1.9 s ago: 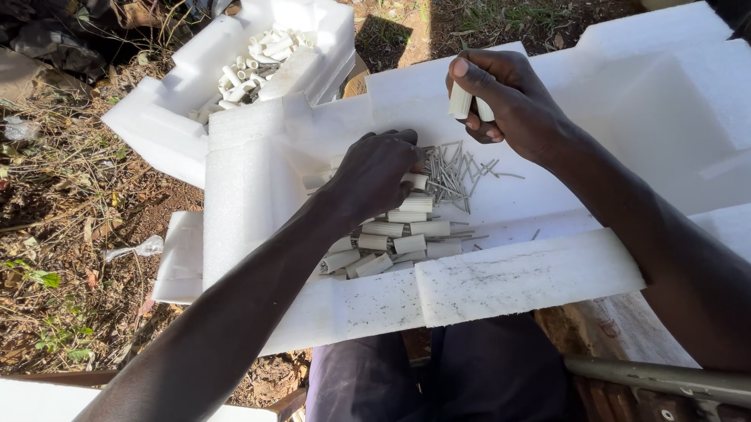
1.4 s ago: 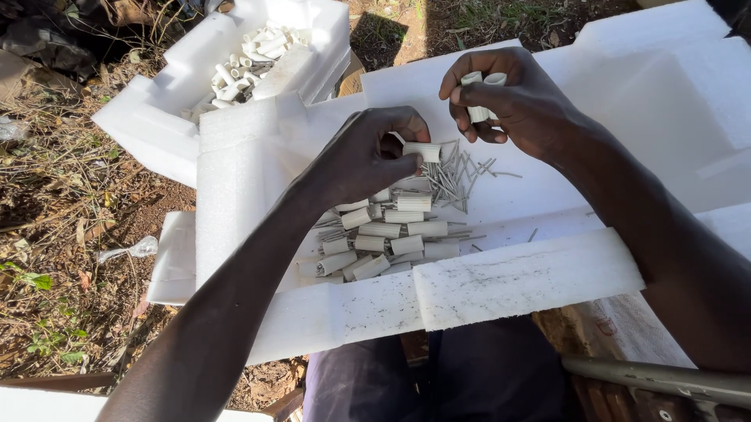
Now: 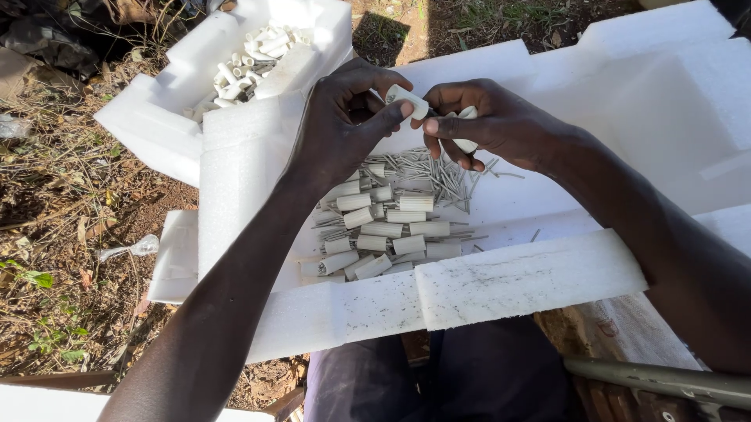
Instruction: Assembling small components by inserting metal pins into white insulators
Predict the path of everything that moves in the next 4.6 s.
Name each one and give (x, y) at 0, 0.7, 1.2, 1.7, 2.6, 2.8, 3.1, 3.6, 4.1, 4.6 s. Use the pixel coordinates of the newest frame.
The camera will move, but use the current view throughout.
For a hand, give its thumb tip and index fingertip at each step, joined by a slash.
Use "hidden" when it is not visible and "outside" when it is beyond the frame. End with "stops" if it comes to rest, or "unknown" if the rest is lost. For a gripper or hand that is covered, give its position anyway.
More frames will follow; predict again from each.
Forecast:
bunch of white ribbed insulators: (465, 127) (471, 116) (480, 114) (481, 112) (472, 103) (475, 104) (467, 111) (473, 103) (475, 99) (484, 95)
white ribbed insulator: (407, 102) (382, 95) (401, 106) (400, 106) (418, 119) (421, 116) (421, 107) (435, 85) (381, 92) (466, 141)
small dark metal insert: (429, 115) (424, 106) (434, 97) (435, 94) hidden hidden hidden hidden hidden hidden
left hand: (413, 102)/(399, 103) (373, 100)/(388, 87) (408, 104)/(381, 87) (402, 114)/(405, 98) (431, 124)/(424, 105) (436, 113)/(419, 98) (433, 107)/(419, 92) (442, 97)/(409, 68) (398, 70)/(415, 82) (444, 88)/(496, 133)
right hand: (423, 128)/(427, 137) (429, 125)/(416, 107) (444, 91)/(435, 110) (447, 90)/(441, 108) (428, 109)/(417, 119) (434, 111)/(420, 107) (425, 139)/(415, 105) (433, 106)/(444, 107) (431, 101)/(426, 101) (450, 67)/(444, 93)

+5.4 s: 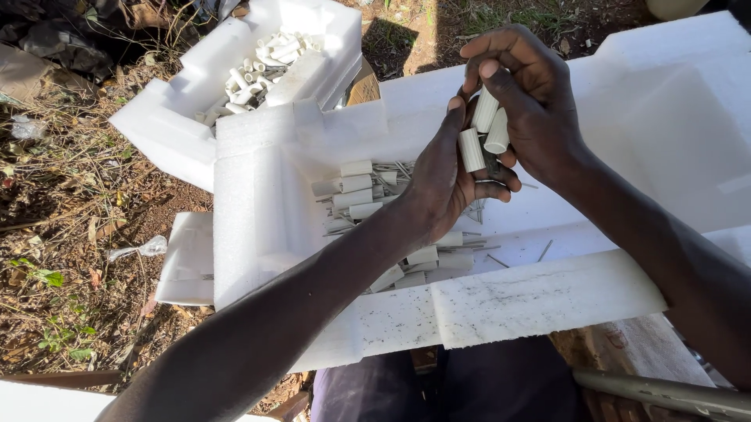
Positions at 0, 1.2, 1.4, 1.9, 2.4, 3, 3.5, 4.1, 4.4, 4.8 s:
bunch of white ribbed insulators: (492, 120) (185, 79) hidden hidden hidden hidden hidden hidden hidden hidden
white ribbed insulator: (472, 150) (191, 105) hidden hidden hidden hidden hidden hidden hidden hidden
white ribbed insulator: hidden hidden hidden hidden hidden (427, 157) (438, 132) (420, 108) (413, 103) (415, 105)
bunch of metal pins: hidden hidden hidden hidden hidden hidden (455, 161) (445, 139) (446, 148) (451, 146)
left hand: (455, 99)/(510, 133) (184, 78)/(190, 77) (190, 87)/(190, 91) (177, 20)/(192, 20) (431, 221)/(442, 199) (433, 164)/(445, 148) (446, 144)/(447, 126) (425, 94)/(424, 113) (419, 90)/(418, 111) (421, 92)/(416, 106)
right hand: (480, 64)/(465, 54) (462, 83)/(426, 101) (462, 81)/(428, 106) (446, 115)/(428, 109) (439, 132)/(432, 132) (448, 138)/(429, 150) (440, 124)/(428, 148) (437, 143)/(432, 154) (442, 137)/(419, 153) (441, 134)/(423, 148)

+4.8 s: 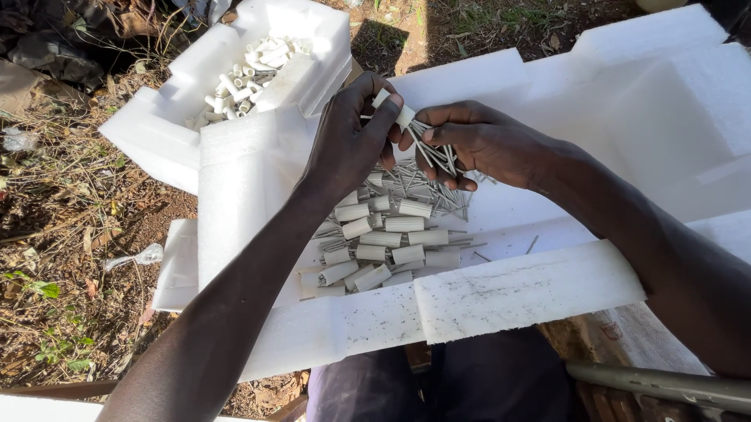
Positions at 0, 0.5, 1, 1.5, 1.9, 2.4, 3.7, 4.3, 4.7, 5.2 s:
white ribbed insulator: (394, 108) (394, 110) (398, 118) (400, 120) (400, 114) (420, 125) (466, 121) (466, 129) stops
bunch of metal pins: (433, 148) (433, 166) (436, 164) (434, 168) (437, 165) (440, 161) hidden hidden hidden hidden
white ribbed insulator: (414, 209) (414, 209) (414, 209) (414, 209) (414, 209) (414, 209) (415, 208) (418, 174) (415, 120) (401, 116)
left hand: (400, 95)/(396, 109) (392, 103)/(397, 110) (404, 107)/(404, 117) (400, 115)/(407, 122) (411, 117)/(404, 116) (418, 130)/(438, 115) (408, 210)/(413, 203) (414, 188)/(428, 170) (416, 134)/(423, 114) (411, 114)/(401, 104)
right hand: (422, 137)/(405, 151) (412, 155)/(395, 165) (413, 150)/(400, 157) (415, 157)/(397, 162) (414, 156)/(397, 163) (418, 143)/(402, 148) (454, 88)/(447, 104) (437, 133)/(432, 149) (425, 151)/(408, 134) (417, 143)/(429, 157)

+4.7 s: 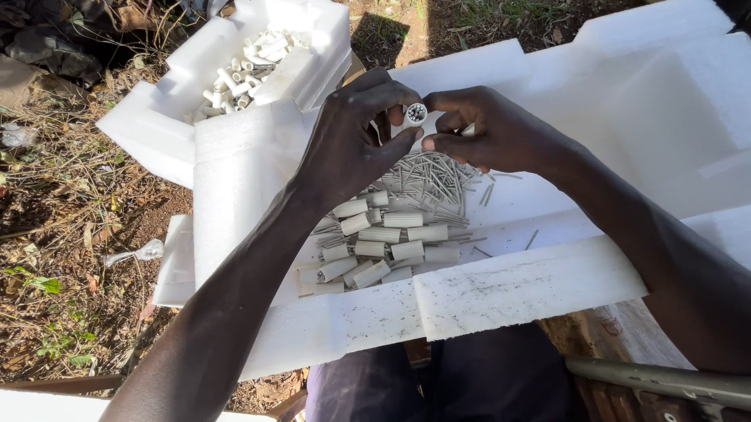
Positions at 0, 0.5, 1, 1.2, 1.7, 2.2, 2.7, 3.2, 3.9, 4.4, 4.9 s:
white ribbed insulator: (467, 129) (466, 123) (467, 124) (465, 125) (464, 126) (469, 138) (474, 150) (463, 141) (461, 167) (471, 154) (480, 143)
white ribbed insulator: (415, 114) (402, 109) (402, 109) (401, 111) (401, 111) (395, 102) (399, 110) (398, 158) (400, 181) (362, 171) (375, 180)
left hand: (417, 128)/(424, 108) (411, 108)/(401, 97) (404, 101)/(403, 94) (404, 101)/(393, 96) (402, 99)/(394, 96) (412, 88)/(411, 106) (415, 96)/(411, 113) (425, 173)/(418, 162) (430, 213)/(415, 209) (403, 195)/(373, 207) (395, 200)/(385, 198)
right hand: (425, 146)/(408, 129) (418, 138)/(429, 152) (418, 140)/(426, 156) (420, 140)/(424, 158) (412, 141)/(430, 160) (414, 123)/(433, 151) (418, 132)/(433, 161) (425, 154)/(425, 177) (424, 184)/(430, 206) (444, 132)/(475, 161) (455, 152)/(451, 169)

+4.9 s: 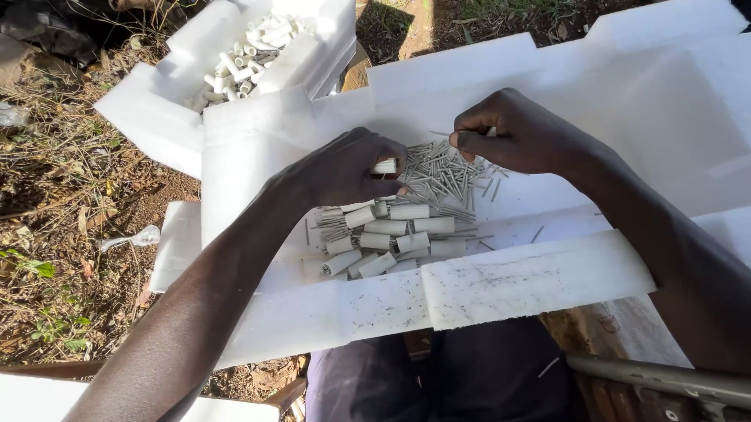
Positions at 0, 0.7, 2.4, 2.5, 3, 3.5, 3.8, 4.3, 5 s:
white ribbed insulator: (490, 132) (487, 136) hidden hidden hidden hidden hidden (511, 119) (506, 127)
white ribbed insulator: (384, 166) (392, 160) (418, 141) (418, 139) (438, 112) (474, 78) (485, 124) (453, 119) (480, 119)
thin metal pin: (548, 367) (548, 367) hidden (560, 368) (628, 385) (457, 136) hidden hidden hidden
white ribbed insulator: (410, 211) (410, 211) (410, 211) (410, 211) (410, 211) (410, 211) (410, 211) (410, 211) (430, 193)
left hand: (404, 188)/(393, 185) (397, 175)/(416, 175) (557, 393)/(560, 375) (547, 387)/(546, 361) (608, 378)/(588, 397) (451, 143)/(417, 157) (436, 145)/(428, 145) (416, 193)/(422, 196) (424, 198)/(419, 188)
right hand: (465, 141)/(460, 158) (448, 148)/(439, 154) (425, 138)/(452, 139) (426, 139)/(453, 141) (448, 113)/(460, 102) (483, 79)/(498, 63) (492, 118)/(501, 117) (473, 117)/(461, 102) (456, 117)/(446, 117)

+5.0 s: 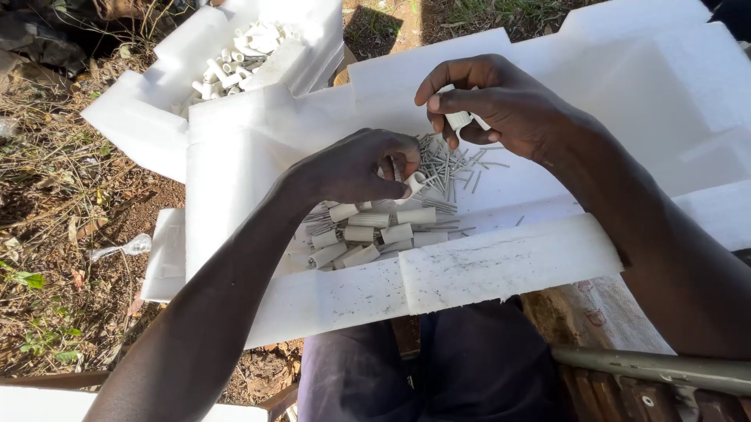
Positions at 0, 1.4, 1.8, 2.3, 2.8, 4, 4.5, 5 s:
white ribbed insulator: (454, 111) (462, 129) (462, 123) (467, 120) (470, 120) (477, 117) hidden hidden
white ribbed insulator: (410, 186) (414, 117) (388, 73) (398, 116) (385, 115) (387, 122) stops
left hand: (404, 192)/(399, 182) (409, 114)/(425, 104) (386, 81)/(392, 56) (421, 118)/(422, 95) (406, 113)/(413, 101) (407, 122)/(411, 119) stops
right hand: (430, 110)/(421, 110) (433, 101)/(437, 132) (419, 101)/(420, 121) (422, 98)/(428, 121) (426, 96)/(429, 104) (430, 81)/(459, 118) (420, 113)/(422, 119) (424, 102)/(429, 115)

